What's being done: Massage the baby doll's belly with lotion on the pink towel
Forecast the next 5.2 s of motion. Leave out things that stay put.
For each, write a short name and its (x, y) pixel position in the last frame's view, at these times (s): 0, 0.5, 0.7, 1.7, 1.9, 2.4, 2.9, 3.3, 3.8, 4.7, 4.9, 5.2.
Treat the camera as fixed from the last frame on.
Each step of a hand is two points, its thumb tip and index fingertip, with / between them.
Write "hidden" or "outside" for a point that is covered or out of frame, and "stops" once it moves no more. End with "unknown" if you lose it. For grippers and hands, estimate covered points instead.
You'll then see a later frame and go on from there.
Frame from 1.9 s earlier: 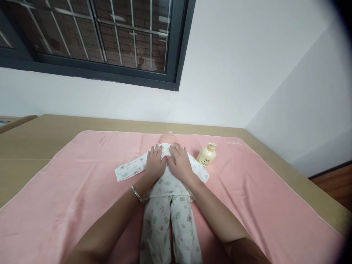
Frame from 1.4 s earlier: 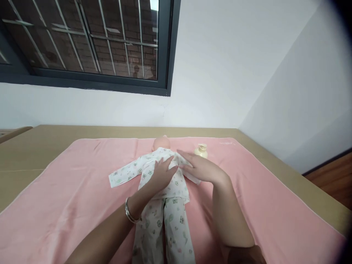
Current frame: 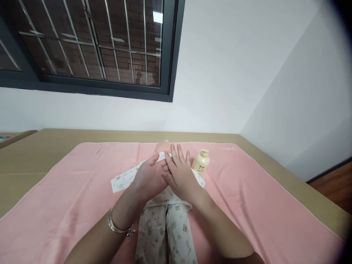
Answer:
left hand: (163, 153)/(180, 156) (164, 157)/(179, 156) (167, 161)/(179, 157) (151, 159)/(155, 154) (150, 160)/(154, 155) (156, 164)/(156, 157) (159, 163)/(160, 158) (159, 162)/(158, 155) (164, 166)/(165, 159) (162, 166)/(163, 162) (160, 162)/(159, 156) (166, 169)/(167, 163)
right hand: (163, 172)/(163, 153) (134, 239)/(129, 193) (160, 177)/(158, 155) (164, 169)/(171, 159) (158, 175)/(152, 167) (158, 175)/(153, 166) (162, 170)/(163, 160) (161, 173)/(163, 161) (167, 163)/(168, 156) (167, 166)/(169, 158) (165, 174)/(166, 165) (168, 164)/(167, 159)

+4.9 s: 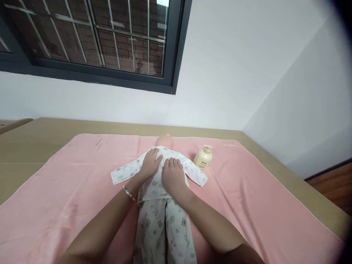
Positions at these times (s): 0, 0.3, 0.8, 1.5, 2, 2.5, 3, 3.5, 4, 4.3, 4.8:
left hand: (161, 155)/(160, 150) (167, 163)/(168, 157) (161, 156)/(162, 151) (161, 158)/(160, 152) (165, 163)/(164, 161) (160, 157)/(159, 151) (164, 163)/(162, 163) (162, 159)/(161, 153) (161, 160)/(163, 154) (163, 162)/(166, 155) (161, 159)/(163, 154)
right hand: (166, 168)/(167, 158) (169, 158)/(169, 153) (170, 158)/(170, 151) (166, 164)/(166, 158) (170, 156)/(168, 151) (163, 168)/(164, 158) (170, 158)/(169, 151) (169, 160)/(170, 154) (168, 161)/(167, 153) (167, 161)/(166, 153) (166, 163)/(166, 155)

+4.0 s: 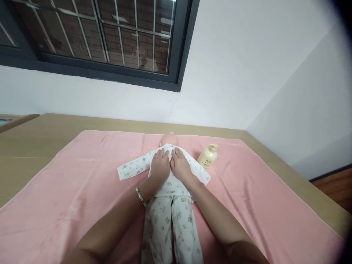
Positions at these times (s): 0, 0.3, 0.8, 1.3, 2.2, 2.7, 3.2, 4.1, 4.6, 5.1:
left hand: (166, 157)/(168, 151) (168, 159)/(171, 152) (166, 156)/(168, 151) (167, 158)/(169, 152) (166, 155)/(168, 151) (166, 155)/(167, 149) (164, 154)/(164, 149) (165, 155)/(164, 148) (196, 156)/(202, 163) (196, 138)/(208, 141)
right hand: (173, 158)/(171, 150) (172, 159)/(171, 150) (171, 161)/(171, 153) (173, 162)/(173, 155) (171, 161)/(169, 158) (172, 158)/(171, 147) (169, 160)/(166, 150) (169, 168)/(168, 156) (207, 158)/(205, 145) (212, 147)/(208, 148)

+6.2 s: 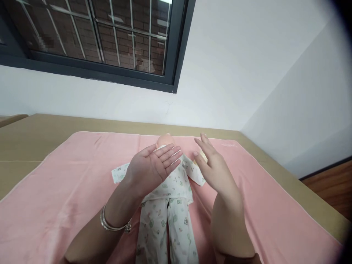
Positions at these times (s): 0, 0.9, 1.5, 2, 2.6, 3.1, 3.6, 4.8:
left hand: (158, 145)/(171, 144) (171, 151)/(186, 145) (148, 165)/(150, 151) (179, 156)/(188, 145) (148, 138)/(164, 131) (176, 154)/(183, 146) (158, 151)/(163, 148) (167, 158)/(168, 151)
right hand: (194, 151)/(195, 138) (170, 165)/(174, 139) (134, 214)/(131, 178) (173, 156)/(171, 137) (129, 224)/(129, 181) (166, 160)/(164, 141) (162, 161)/(157, 152) (171, 154)/(172, 150)

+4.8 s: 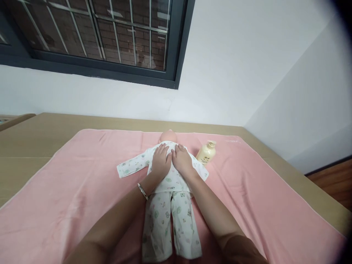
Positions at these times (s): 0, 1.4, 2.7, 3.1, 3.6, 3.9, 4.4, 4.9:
left hand: (170, 153)/(171, 147) (166, 152)/(166, 146) (165, 153)/(166, 153) (164, 151)/(163, 145) (167, 154)/(166, 149) (165, 153)/(164, 146) (166, 153)/(165, 148) (164, 152)/(164, 151)
right hand: (173, 150)/(174, 146) (172, 155)/(173, 157) (172, 152)/(173, 146) (170, 157)/(172, 155) (172, 152)/(172, 145) (171, 154)/(170, 155) (171, 152)/(173, 144) (168, 158)/(168, 150)

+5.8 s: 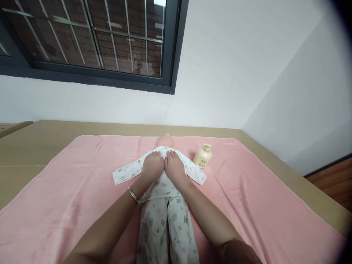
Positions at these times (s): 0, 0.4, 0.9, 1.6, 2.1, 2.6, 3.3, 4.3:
baby doll in white patterned pajamas: (165, 186) (165, 186) (165, 186) (165, 186) (166, 186) (166, 186) (162, 179) (164, 186)

